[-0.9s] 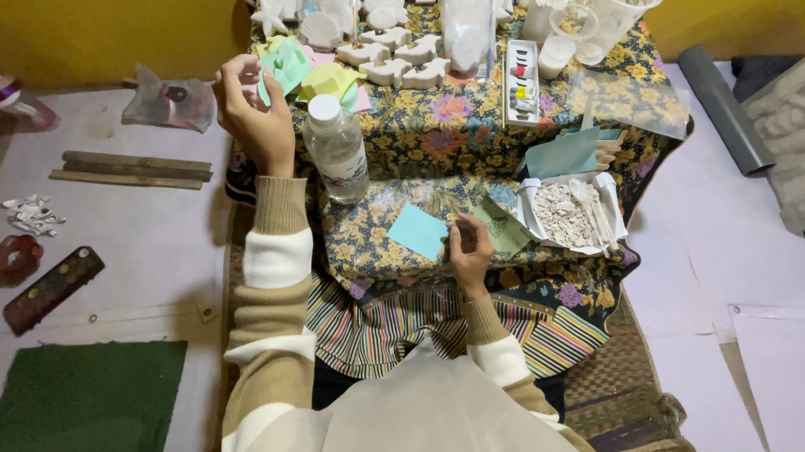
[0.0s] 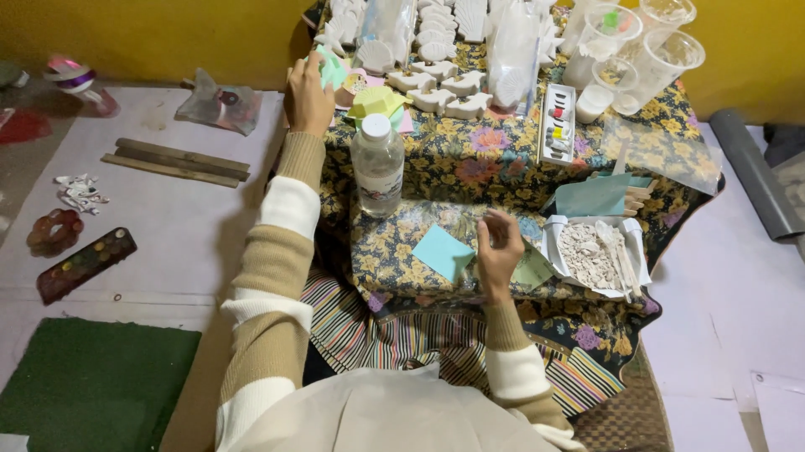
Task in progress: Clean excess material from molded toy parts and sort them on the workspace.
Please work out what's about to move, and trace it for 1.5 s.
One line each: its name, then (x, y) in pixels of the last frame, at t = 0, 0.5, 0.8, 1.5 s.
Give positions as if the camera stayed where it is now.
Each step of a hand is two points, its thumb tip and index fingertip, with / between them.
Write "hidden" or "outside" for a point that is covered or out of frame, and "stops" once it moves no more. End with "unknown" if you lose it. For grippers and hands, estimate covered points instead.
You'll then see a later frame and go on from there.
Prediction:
yellow folded paper piece: (377, 100) (372, 97) (380, 73) (377, 71)
right hand: (478, 223)/(486, 212) (362, 112)/(377, 74) (381, 81)/(389, 55) (379, 86)/(384, 61)

